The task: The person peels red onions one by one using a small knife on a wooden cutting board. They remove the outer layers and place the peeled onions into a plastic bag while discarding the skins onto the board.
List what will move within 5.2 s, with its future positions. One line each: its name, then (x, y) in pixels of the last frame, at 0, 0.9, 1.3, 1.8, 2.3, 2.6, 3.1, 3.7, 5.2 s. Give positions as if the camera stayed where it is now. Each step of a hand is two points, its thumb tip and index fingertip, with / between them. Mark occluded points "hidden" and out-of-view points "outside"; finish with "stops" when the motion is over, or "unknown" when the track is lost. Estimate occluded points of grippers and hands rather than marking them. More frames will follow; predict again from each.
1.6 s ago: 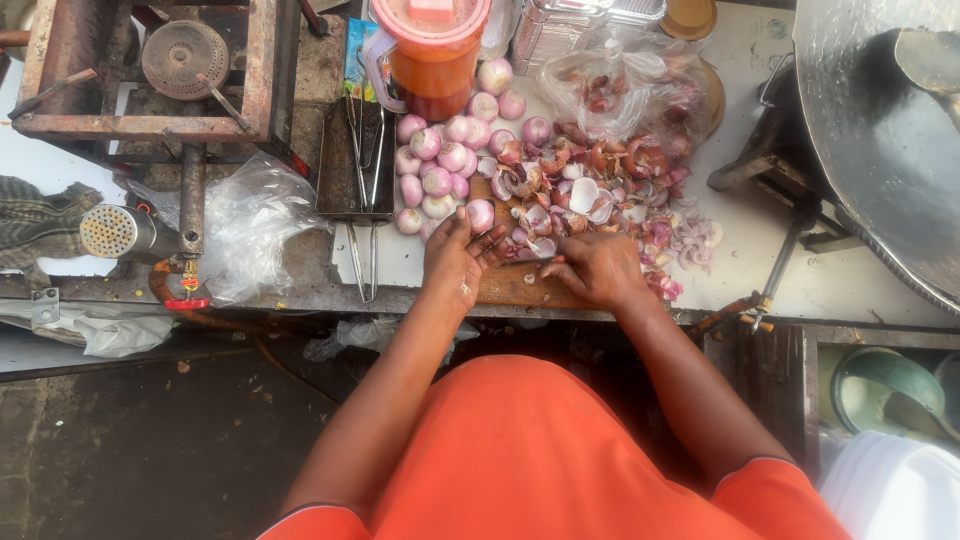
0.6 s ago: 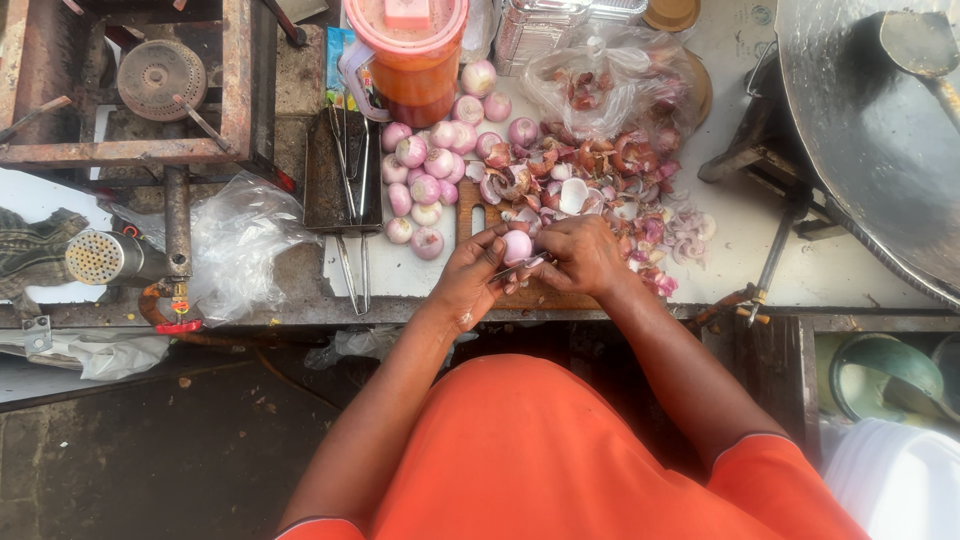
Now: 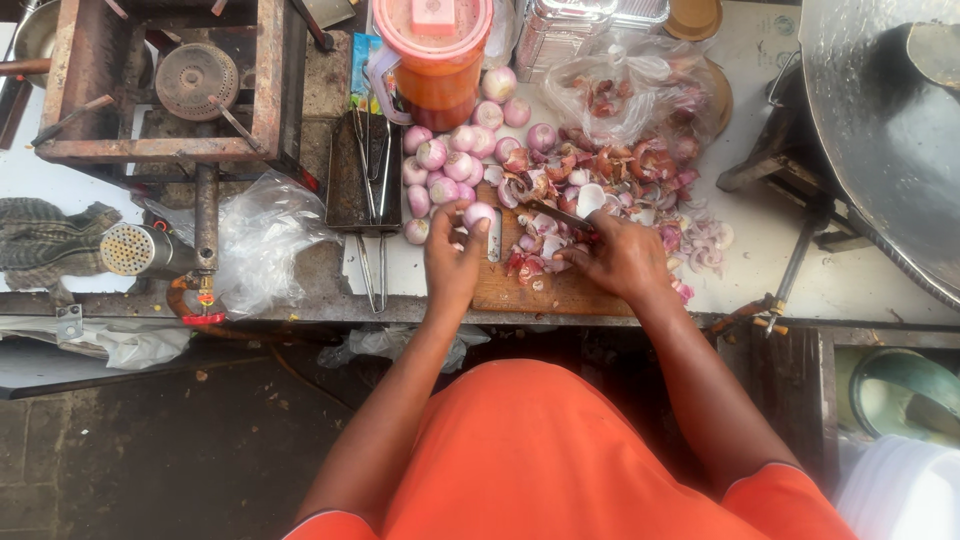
small knife with pink handle: (564, 218) (601, 268) (616, 289) (620, 296) (621, 300) (599, 291) (531, 268) (594, 260) (554, 276)
pale pink peeled onion: (478, 219) (458, 129) stops
large red onion: hidden hidden hidden hidden hidden hidden (585, 110) (518, 253) (521, 247)
left hand: (485, 219)/(469, 204) (724, 195)/(730, 173) (617, 104)/(619, 103) (658, 106)/(668, 108) (678, 106)/(685, 94) (682, 108)/(684, 82) (592, 140)/(587, 83) (521, 278)/(518, 231) (523, 267)/(513, 228)
right hand: (566, 250)/(588, 231) (644, 274)/(653, 256) (623, 317)/(629, 299) (625, 322)/(630, 308) (627, 322)/(630, 308) (613, 320)/(612, 300) (561, 294)/(563, 282) (609, 297)/(615, 283) (573, 314)/(583, 314)

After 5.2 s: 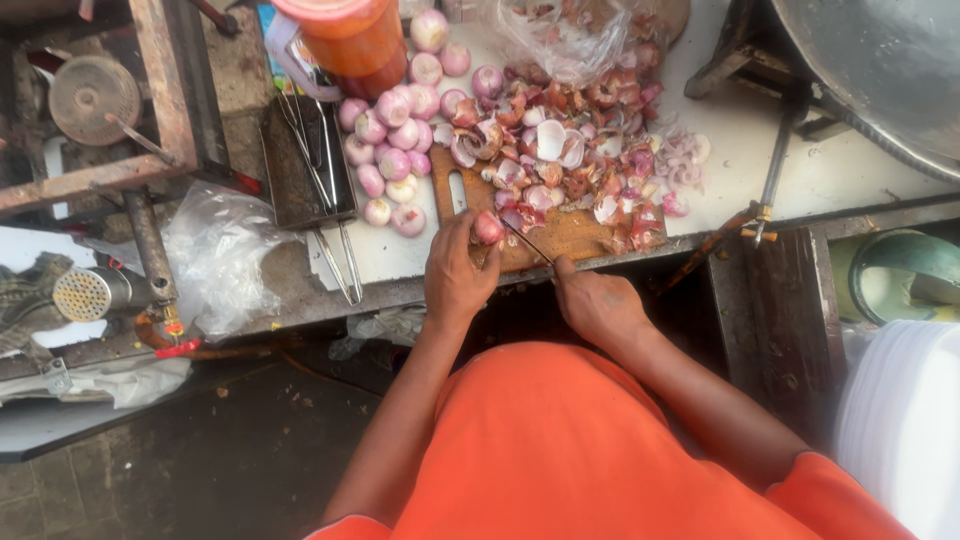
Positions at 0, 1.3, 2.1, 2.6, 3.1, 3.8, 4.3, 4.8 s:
small knife with pink handle: (533, 247) (505, 227) (500, 221) (506, 237) (527, 224) (540, 244) (552, 255) (528, 248)
large red onion: (487, 228) (484, 223) (483, 226) (484, 227) (458, 220) (529, 268) (527, 256) (508, 241)
left hand: (495, 248)/(473, 211) (500, 242)/(473, 203) (492, 240)/(473, 202) (493, 241)/(473, 209) (468, 248)/(445, 198) (529, 299)/(530, 237) (523, 281)/(526, 226) (494, 248)/(497, 216)
right hand: (560, 282)/(571, 279) (525, 272)/(539, 266) (520, 267)/(532, 259) (526, 269)/(529, 253) (561, 266)/(565, 251) (542, 305)/(578, 251) (550, 273)/(540, 236) (525, 269)/(541, 261)

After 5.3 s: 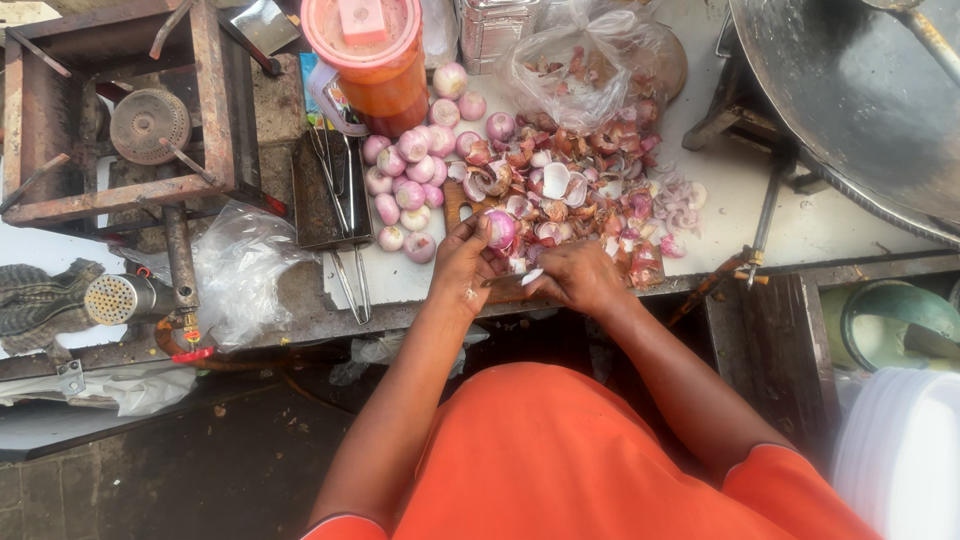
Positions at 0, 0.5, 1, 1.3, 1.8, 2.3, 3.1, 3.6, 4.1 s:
small knife with pink handle: (510, 276) (544, 182) (522, 231) (527, 253) (505, 264) (525, 207) (518, 219) (601, 208) (609, 237)
large red onion: (498, 229) (490, 216) (518, 234) (518, 234) (495, 231) (505, 239) (459, 225) (443, 140) (482, 98)
left hand: (484, 219)/(494, 212) (478, 205)/(485, 197) (512, 234)/(520, 217) (505, 228)/(514, 221) (485, 227)/(500, 223) (488, 236)/(504, 221) (451, 218)/(447, 210) (445, 156)/(436, 130) (577, 84)/(593, 62)
right hand: (524, 288)/(547, 272) (543, 230)/(574, 201) (524, 266)/(558, 230) (532, 255)/(560, 242) (526, 275)/(541, 260) (522, 257)/(555, 225) (523, 252)/(551, 231) (578, 238)/(600, 232) (614, 269)/(615, 248)

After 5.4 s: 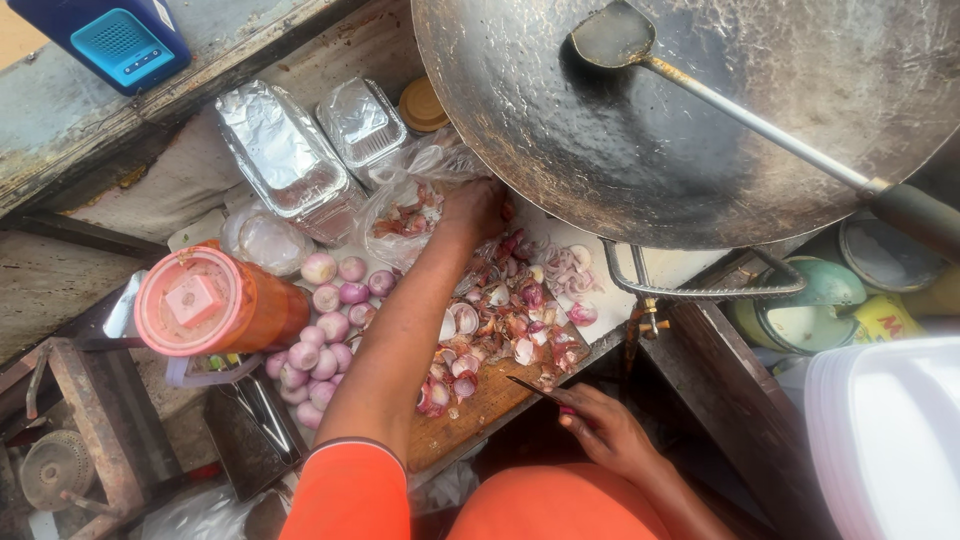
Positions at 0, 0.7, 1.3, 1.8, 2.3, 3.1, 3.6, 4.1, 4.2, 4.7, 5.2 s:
small knife with pink handle: (540, 393) (451, 395) (470, 402) (437, 417) (463, 431) (469, 402) (456, 402) (440, 407) (436, 404) (443, 397) (461, 420)
red onion: hidden (389, 436) (428, 431) (427, 431) (420, 438) (423, 421) (427, 418) (428, 418) (427, 418) (432, 414) (387, 431)
left hand: (504, 209)/(500, 196) (408, 444)/(374, 418) (442, 445)/(414, 419) (440, 442)/(418, 420) (432, 443)/(404, 426) (439, 457)/(410, 402) (441, 430)/(413, 407) (436, 427)/(412, 403) (433, 429)/(414, 404) (436, 430)/(418, 405) (404, 438)/(365, 414)
right hand: (560, 419)/(552, 395) (489, 401)/(478, 380) (498, 437)/(510, 424) (470, 454)/(482, 440) (504, 453)/(505, 440) (498, 439)/(505, 427) (484, 440)/(492, 424) (475, 444)/(484, 429) (473, 441)/(481, 426) (486, 434)/(477, 401) (504, 446)/(508, 426)

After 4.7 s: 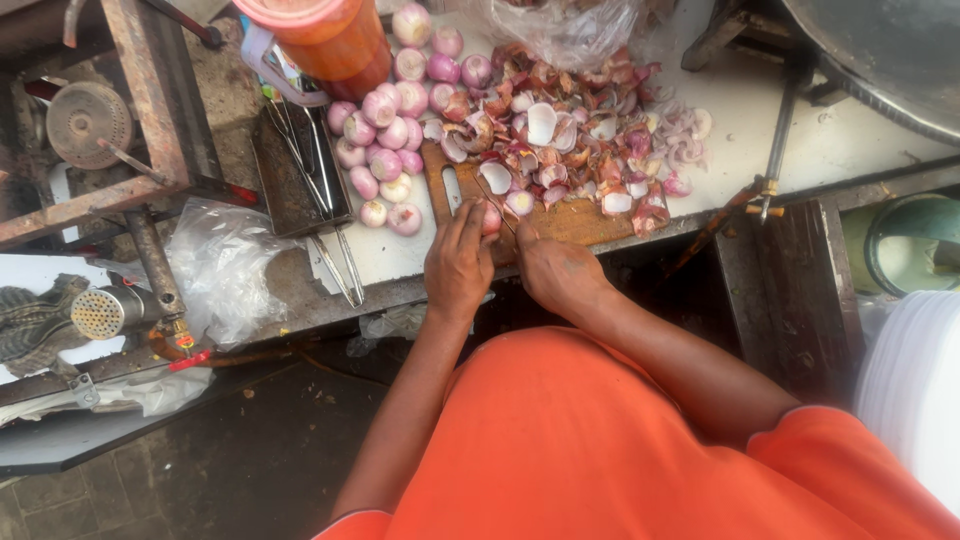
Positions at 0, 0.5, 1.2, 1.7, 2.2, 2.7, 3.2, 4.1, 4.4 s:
small knife with pink handle: (501, 210) (512, 237) (514, 227) (527, 236) (505, 216) (516, 235) (508, 237) (479, 240) (521, 155)
red onion: (489, 218) (441, 217) (507, 258) (503, 261) (483, 244) (498, 267) (479, 245) (471, 173) (477, 168)
left hand: (486, 235)/(479, 203) (456, 229)/(423, 193) (511, 287)/(501, 225) (512, 296)/(504, 230) (475, 276)/(477, 220) (497, 292)/(492, 232) (487, 272)/(475, 215) (456, 165)/(468, 153) (463, 162)/(464, 154)
right hand: (532, 259)/(532, 226) (546, 273)/(555, 260) (522, 293)/(552, 236) (514, 308)/(537, 234) (486, 276)/(489, 225) (513, 299)/(528, 240) (499, 266)/(517, 237) (503, 242)/(527, 222) (526, 204)/(562, 171)

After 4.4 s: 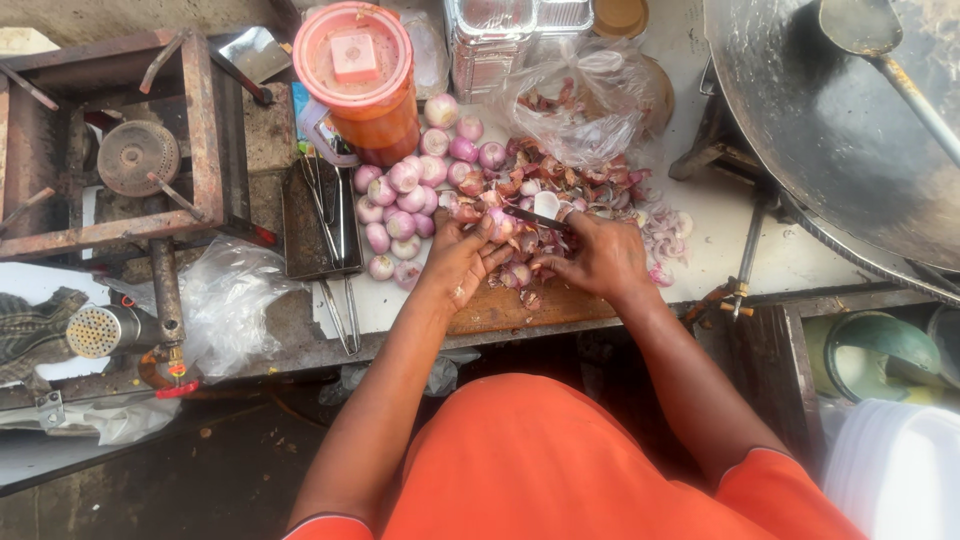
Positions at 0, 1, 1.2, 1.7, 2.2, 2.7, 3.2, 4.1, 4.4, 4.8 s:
small knife with pink handle: (538, 219) (514, 274) (522, 270) (511, 292) (538, 226) (510, 233) (505, 276) (551, 207) (570, 201) (566, 203)
red onion: (498, 225) (509, 236) (516, 248) (506, 233) (489, 221) (518, 250) (502, 239) (532, 235) (543, 231) (544, 235)
left hand: (487, 218)/(488, 211) (495, 225)/(503, 219) (512, 238)/(518, 221) (495, 223)/(504, 218) (477, 211)/(476, 203) (506, 246)/(509, 237) (482, 226)/(501, 225) (494, 251)/(478, 212) (483, 249)/(496, 222) (531, 249)/(544, 228)
right hand: (539, 261)/(573, 237) (519, 286)/(542, 261) (533, 285)/(556, 265) (539, 291)/(554, 276) (547, 259)/(575, 243) (519, 275)/(555, 248) (514, 288)/(532, 263) (524, 260)/(537, 215) (536, 254)/(552, 213) (537, 255)/(556, 213)

